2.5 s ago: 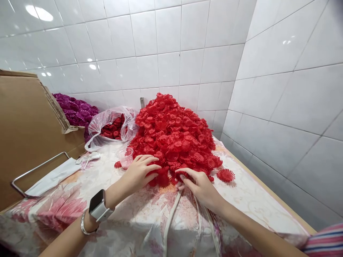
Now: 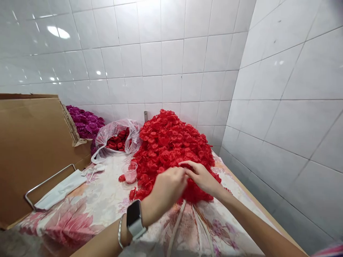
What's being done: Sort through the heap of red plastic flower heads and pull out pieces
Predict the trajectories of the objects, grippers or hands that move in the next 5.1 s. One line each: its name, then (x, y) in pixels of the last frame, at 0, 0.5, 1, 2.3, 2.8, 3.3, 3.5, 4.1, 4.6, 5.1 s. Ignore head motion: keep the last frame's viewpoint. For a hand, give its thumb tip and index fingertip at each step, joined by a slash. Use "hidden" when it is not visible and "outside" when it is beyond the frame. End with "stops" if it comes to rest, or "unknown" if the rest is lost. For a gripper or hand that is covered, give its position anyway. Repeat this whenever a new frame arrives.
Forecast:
stack of red plastic flower heads: (185, 168) (169, 163) (178, 160) (175, 167) (174, 169) (173, 168) (180, 162) (183, 157) (181, 161) (183, 156)
left hand: (187, 177)/(188, 175) (168, 164)/(171, 165) (162, 170)/(167, 164) (168, 169)/(172, 169) (170, 168)/(171, 170) (169, 171)/(171, 172) (171, 175)/(172, 174) (166, 149)/(167, 151) (177, 165)/(178, 164) (171, 160)/(171, 163)
right hand: (183, 169)/(178, 167) (170, 167)/(163, 160) (188, 162)/(175, 157) (173, 167)/(169, 169) (172, 172)/(168, 173) (175, 170)/(169, 169) (182, 161)/(179, 161) (182, 156)/(176, 154) (177, 162)/(176, 164) (183, 154)/(179, 154)

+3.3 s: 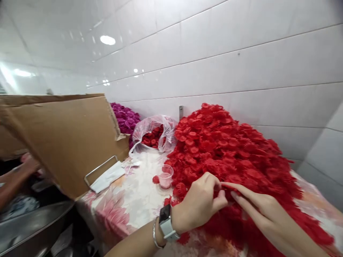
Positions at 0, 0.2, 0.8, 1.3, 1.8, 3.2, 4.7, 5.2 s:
stack of red plastic flower heads: (228, 189) (241, 184) (248, 178) (243, 183) (249, 176) (253, 181) (229, 176) (243, 171)
left hand: (222, 192)/(225, 195) (225, 200)/(228, 200) (217, 160)/(218, 162) (234, 186)/(236, 185) (225, 178)/(224, 182) (231, 182)/(220, 183) (219, 176)/(223, 180) (224, 173)/(227, 177)
right hand: (232, 194)/(219, 187) (247, 185)/(237, 181) (248, 177)/(234, 170) (237, 184)/(233, 184) (251, 174)/(238, 170) (247, 178)/(238, 176) (232, 176)/(221, 171) (240, 170)/(229, 166)

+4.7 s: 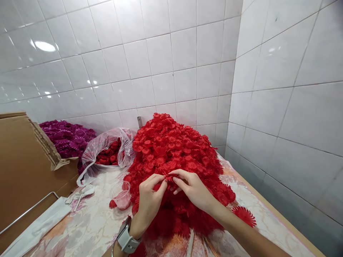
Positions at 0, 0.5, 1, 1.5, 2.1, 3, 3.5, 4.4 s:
stack of red plastic flower heads: (172, 178) (180, 171) (194, 162) (178, 176) (171, 179) (181, 173) (182, 168) (178, 177)
left hand: (166, 180)/(169, 183) (167, 177)/(171, 180) (149, 170)/(150, 165) (170, 183)/(172, 179) (164, 180)/(167, 183) (166, 180)/(167, 183) (160, 176)/(164, 171) (172, 183)/(174, 186)
right hand: (173, 178)/(166, 176) (177, 171)/(171, 169) (189, 158)/(187, 158) (173, 176)/(171, 178) (170, 184)/(166, 182) (179, 173)/(174, 172) (179, 169)/(177, 168) (175, 179)/(173, 182)

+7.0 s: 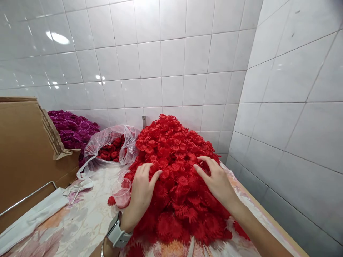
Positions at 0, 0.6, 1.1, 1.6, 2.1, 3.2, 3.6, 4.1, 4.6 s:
stack of red plastic flower heads: (202, 165) (188, 178) (184, 180) (200, 162) (187, 181) (200, 165) (188, 181) (196, 170) (196, 169)
left hand: (160, 172)/(157, 170) (176, 184)/(178, 182) (174, 183)/(175, 185) (155, 172)/(158, 162) (178, 187)/(180, 183) (149, 170)/(156, 167) (181, 189)/(182, 186) (164, 177)/(166, 177) (162, 174)/(167, 168)
right hand: (197, 165)/(196, 161) (183, 176)/(181, 179) (178, 180)/(176, 186) (196, 164)/(194, 161) (179, 181)/(183, 188) (197, 163)/(195, 164) (180, 180)/(186, 187) (194, 166)/(190, 168) (192, 168)/(188, 167)

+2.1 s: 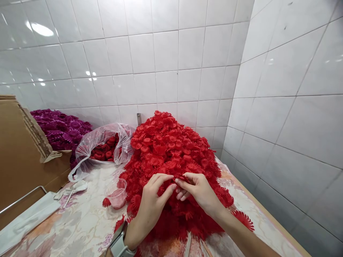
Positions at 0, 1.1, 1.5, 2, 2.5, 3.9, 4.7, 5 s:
stack of red plastic flower heads: (183, 178) (195, 162) (184, 179) (192, 167) (192, 167) (194, 164) (182, 181) (200, 158)
left hand: (173, 186)/(175, 181) (144, 169)/(151, 166) (177, 187)/(178, 184) (159, 176)/(161, 176) (157, 173)/(162, 167) (148, 167)/(152, 162) (171, 182)/(173, 185) (148, 165)/(147, 163)
right hand: (174, 179)/(179, 186) (192, 160)/(190, 161) (175, 179)/(181, 185) (189, 164)/(186, 165) (187, 165)/(184, 165) (188, 163)/(185, 163) (176, 183)/(179, 193) (195, 160)/(196, 159)

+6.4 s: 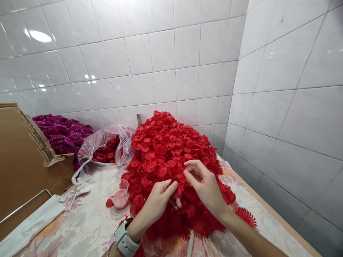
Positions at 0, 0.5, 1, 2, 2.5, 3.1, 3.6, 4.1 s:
stack of red plastic flower heads: (174, 183) (171, 183) (174, 182) (167, 174) (171, 180) (173, 184) (174, 181) (172, 182)
left hand: (180, 181)/(176, 197) (175, 180)/(173, 196) (179, 184)/(177, 200) (174, 174)/(172, 180) (176, 179)/(167, 196) (177, 185)/(174, 202) (178, 184)/(180, 190) (176, 181)/(167, 201)
right hand: (187, 169)/(186, 166) (179, 181)/(176, 174) (179, 182)/(176, 178) (190, 167)/(191, 161) (176, 185)/(175, 176) (191, 168)/(190, 162) (179, 183)/(175, 174) (177, 187)/(174, 177)

